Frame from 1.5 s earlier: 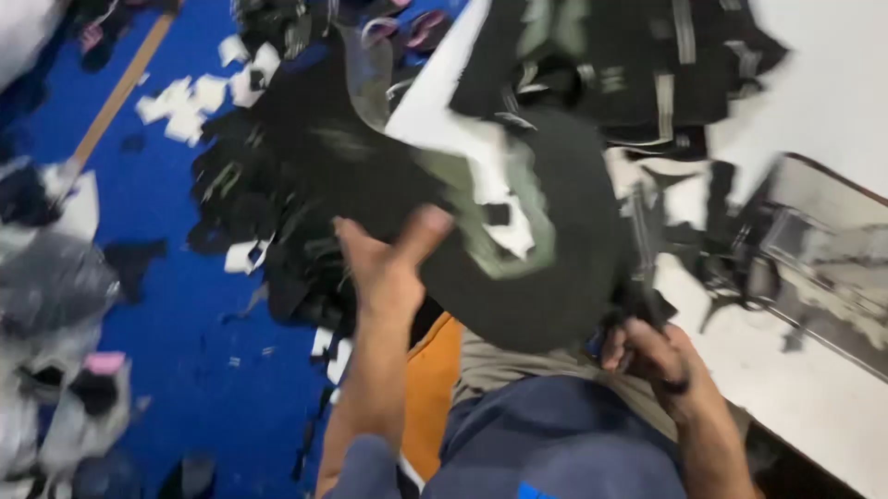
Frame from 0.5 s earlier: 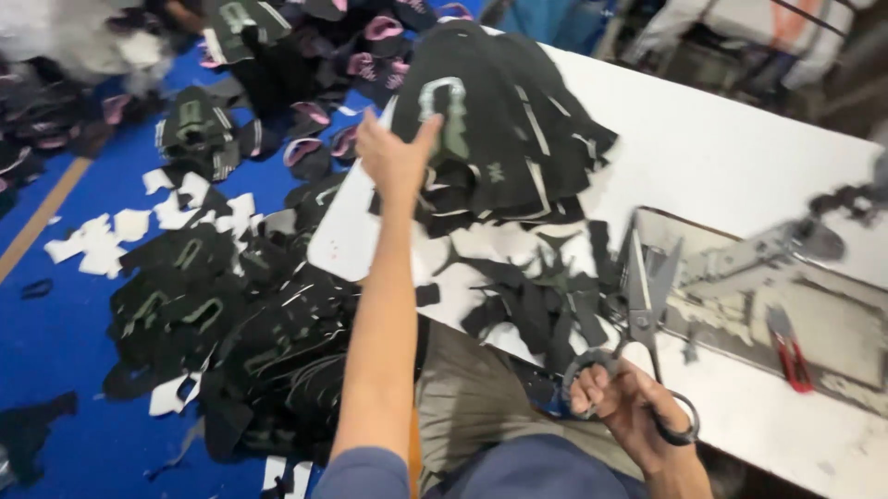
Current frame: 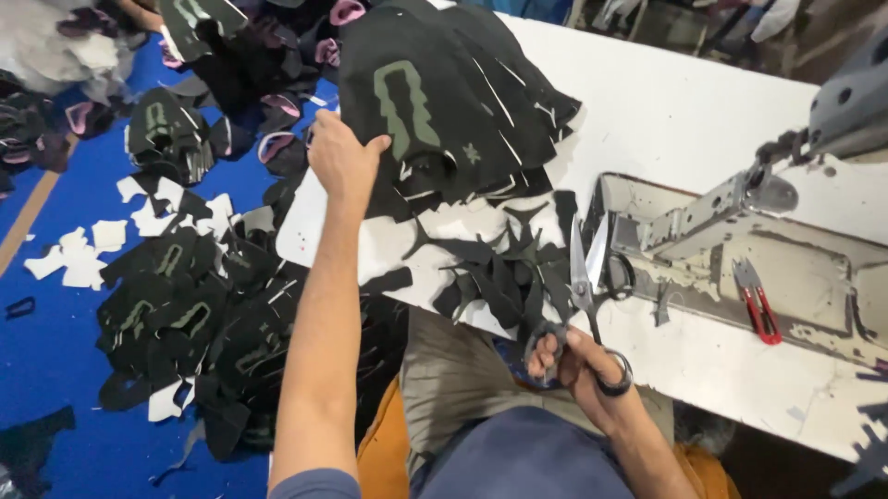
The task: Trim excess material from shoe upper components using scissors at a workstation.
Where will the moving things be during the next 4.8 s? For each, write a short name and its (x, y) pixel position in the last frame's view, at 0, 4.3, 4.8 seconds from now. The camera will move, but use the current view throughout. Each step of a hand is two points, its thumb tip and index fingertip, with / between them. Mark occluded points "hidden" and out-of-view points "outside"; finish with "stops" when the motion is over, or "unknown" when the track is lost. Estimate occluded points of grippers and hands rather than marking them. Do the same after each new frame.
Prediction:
large black-handled scissors: (584, 298) (567, 307) outside
right hand: (575, 333)/(556, 353) (565, 364)/(570, 371) outside

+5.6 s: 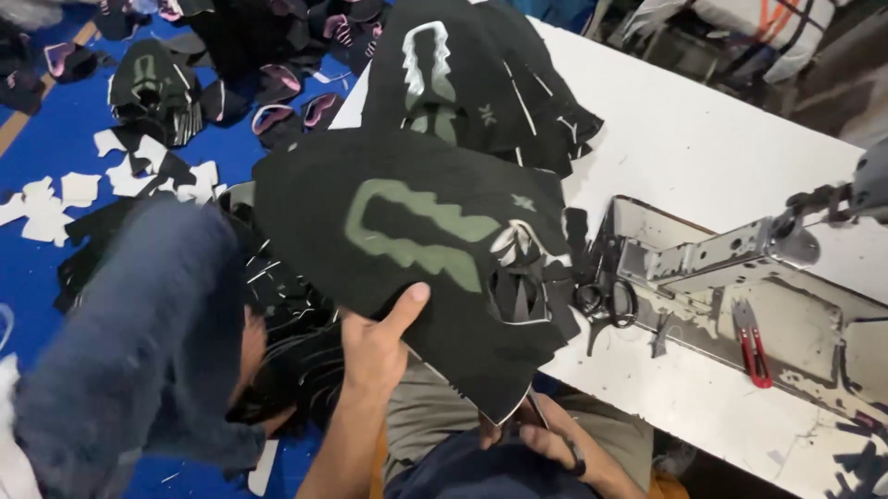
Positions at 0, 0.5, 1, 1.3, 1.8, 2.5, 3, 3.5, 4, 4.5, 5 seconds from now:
large black-handled scissors: (536, 413) (524, 401) (533, 350) (525, 338) (531, 343) (531, 345) (525, 345) (513, 337) (521, 343) (521, 344) (532, 340)
black shoe upper with green trim: (416, 243) (426, 236) (445, 252) (444, 248) (458, 260) (487, 267) (490, 269) (481, 266) (509, 286) (509, 286) (507, 271)
left hand: (424, 294)/(404, 257) (428, 284)/(415, 257) (448, 302)/(441, 275) (450, 303)/(439, 268) (460, 308)/(450, 275) (466, 304)/(464, 283) (462, 300)/(461, 270) (451, 288)/(446, 256) (475, 294)/(466, 252) (472, 296)/(469, 263) (472, 294)/(465, 262)
right hand: (528, 423)/(494, 409) (517, 423)/(495, 398) (504, 391)/(497, 383) (511, 392)/(508, 377) (518, 387)/(515, 374) (525, 401)/(508, 384) (526, 402)/(526, 401) (512, 391)/(521, 399) (521, 400)/(512, 395) (520, 396)/(524, 400) (513, 386)/(515, 382)

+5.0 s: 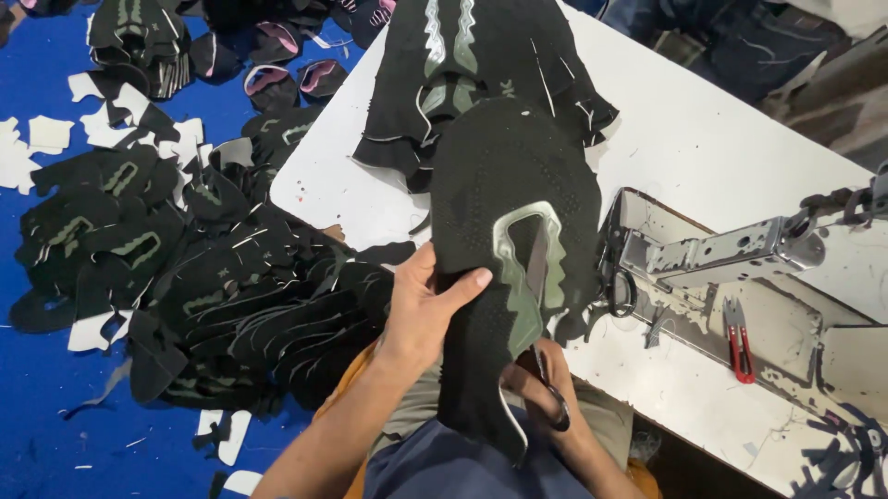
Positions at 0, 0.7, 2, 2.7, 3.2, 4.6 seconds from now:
large black-handled scissors: (536, 330) (532, 324) (537, 319) (539, 275) (539, 270) (536, 294)
black shoe upper with green trim: (524, 256) (529, 272) (530, 285) (548, 275) (563, 272) (580, 289)
left hand: (487, 276)/(482, 244) (485, 282)/(486, 251) (497, 276)/(498, 248) (500, 283)/(497, 235) (504, 289)/(498, 242) (505, 293)/(502, 269)
right hand: (514, 374)/(514, 371) (526, 374)/(526, 382) (533, 368)/(524, 362) (525, 347)/(520, 329) (520, 352)/(509, 347) (523, 381)/(527, 366)

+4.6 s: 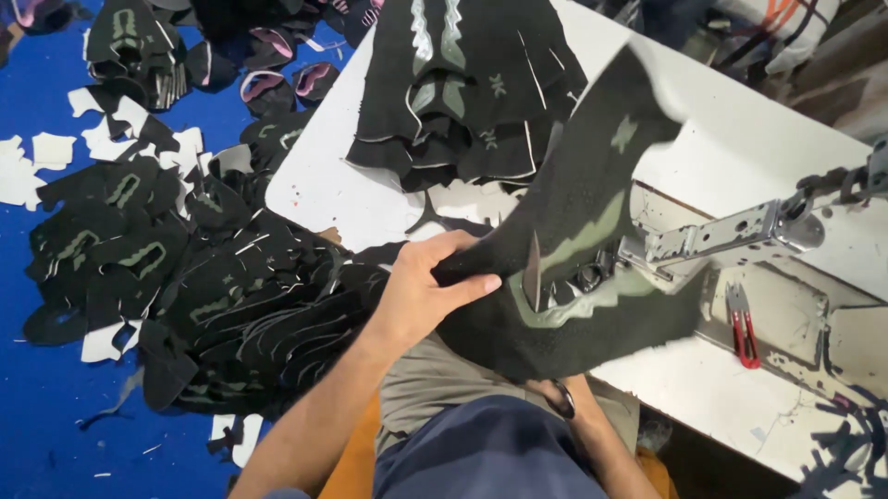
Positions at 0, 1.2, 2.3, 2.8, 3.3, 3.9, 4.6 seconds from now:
large black-handled scissors: (533, 284) (537, 263) (565, 277) (549, 291) (563, 289) (556, 308) (550, 290)
black shoe upper with green trim: (569, 277) (522, 244) (551, 270) (539, 276) (550, 286) (544, 302) (544, 315)
left hand: (494, 285)/(491, 261) (493, 273)/(492, 254) (516, 292)/(521, 276) (508, 289)/(509, 271) (516, 284)/(513, 258) (516, 293)/(513, 269) (506, 295)/(504, 264)
right hand: (524, 372)/(527, 357) (551, 366)/(553, 352) (573, 379)/(575, 364) (571, 382)/(574, 366) (573, 383)/(575, 367) (572, 384)/(575, 367) (567, 380)/(569, 363)

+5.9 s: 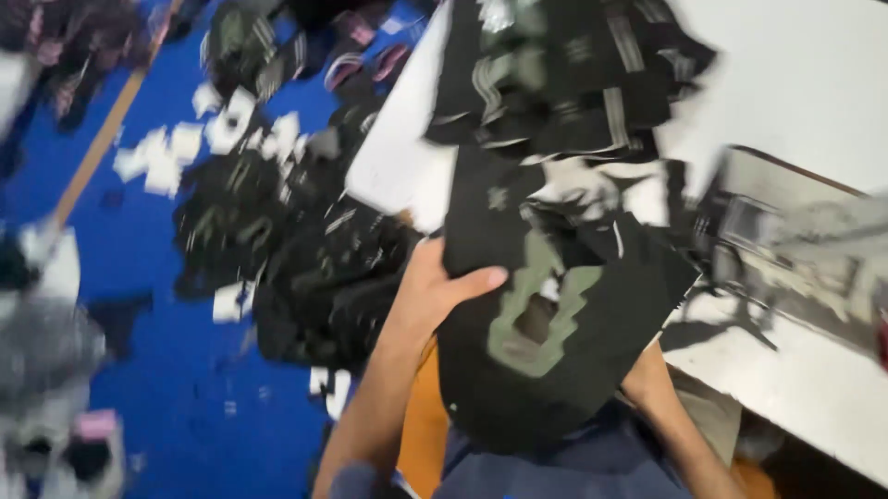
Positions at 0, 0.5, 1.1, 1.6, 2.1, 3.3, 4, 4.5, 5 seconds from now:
large black-handled scissors: hidden (568, 270) (602, 272) (691, 286) (584, 341) (622, 281) (608, 283) (610, 285) (624, 298)
black shoe upper with green trim: (541, 305) (125, 246) (186, 224) (242, 203) stops
black shoe upper with green trim: (516, 28) (516, 28) (516, 28) (521, 13) (470, 169) (534, 198) (528, 199) (535, 203) (555, 222)
left hand: (499, 281)/(499, 248) (101, 280)/(79, 275) (86, 151)/(67, 159) (498, 50)/(437, 29) (474, 233)/(451, 187) (531, 266)/(525, 232) (521, 257)/(515, 233) (528, 260)/(521, 231) (544, 272)/(539, 249)
right hand: (584, 334)/(589, 303) (557, 312)/(562, 331) (588, 318)/(586, 334) (650, 329)/(635, 327) (584, 375)/(569, 374) (588, 367)/(582, 344) (599, 375)/(602, 332) (599, 360)/(597, 334) (599, 360)/(596, 335)

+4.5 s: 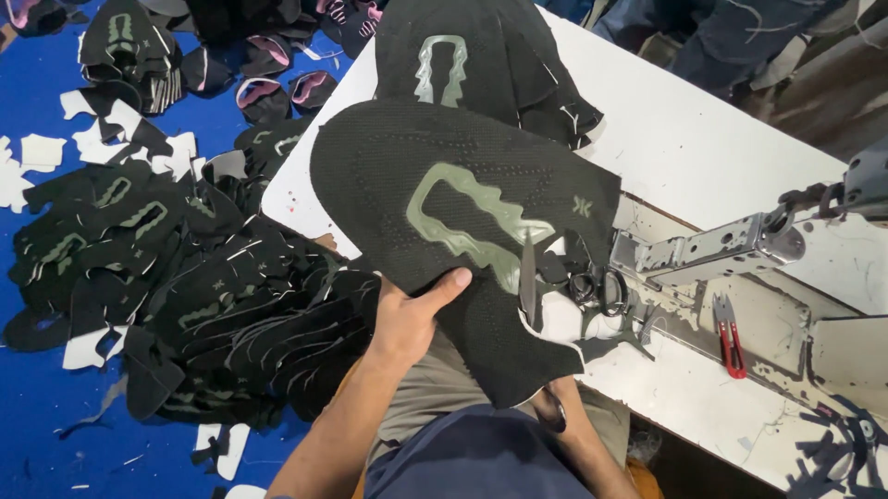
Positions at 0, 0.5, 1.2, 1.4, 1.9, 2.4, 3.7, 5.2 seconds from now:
large black-handled scissors: (529, 305) (541, 316) (524, 311) (534, 322) (534, 323) (537, 323) (518, 333) (532, 330)
black shoe upper with green trim: (472, 225) (491, 242) (472, 230) (488, 236) (499, 235) (521, 235) (516, 263) (522, 272)
left hand: (465, 279)/(457, 251) (481, 289)/(476, 268) (465, 278)/(453, 250) (475, 287)/(464, 258) (474, 279)/(467, 240) (483, 277)/(483, 235) (476, 272)/(465, 228) (487, 267)/(482, 230)
right hand: (522, 376)/(519, 352) (523, 376)/(518, 353) (527, 392)/(520, 354) (517, 390)/(508, 358) (524, 370)/(522, 365) (535, 377)/(513, 353) (520, 388)/(498, 373) (507, 370)/(501, 356)

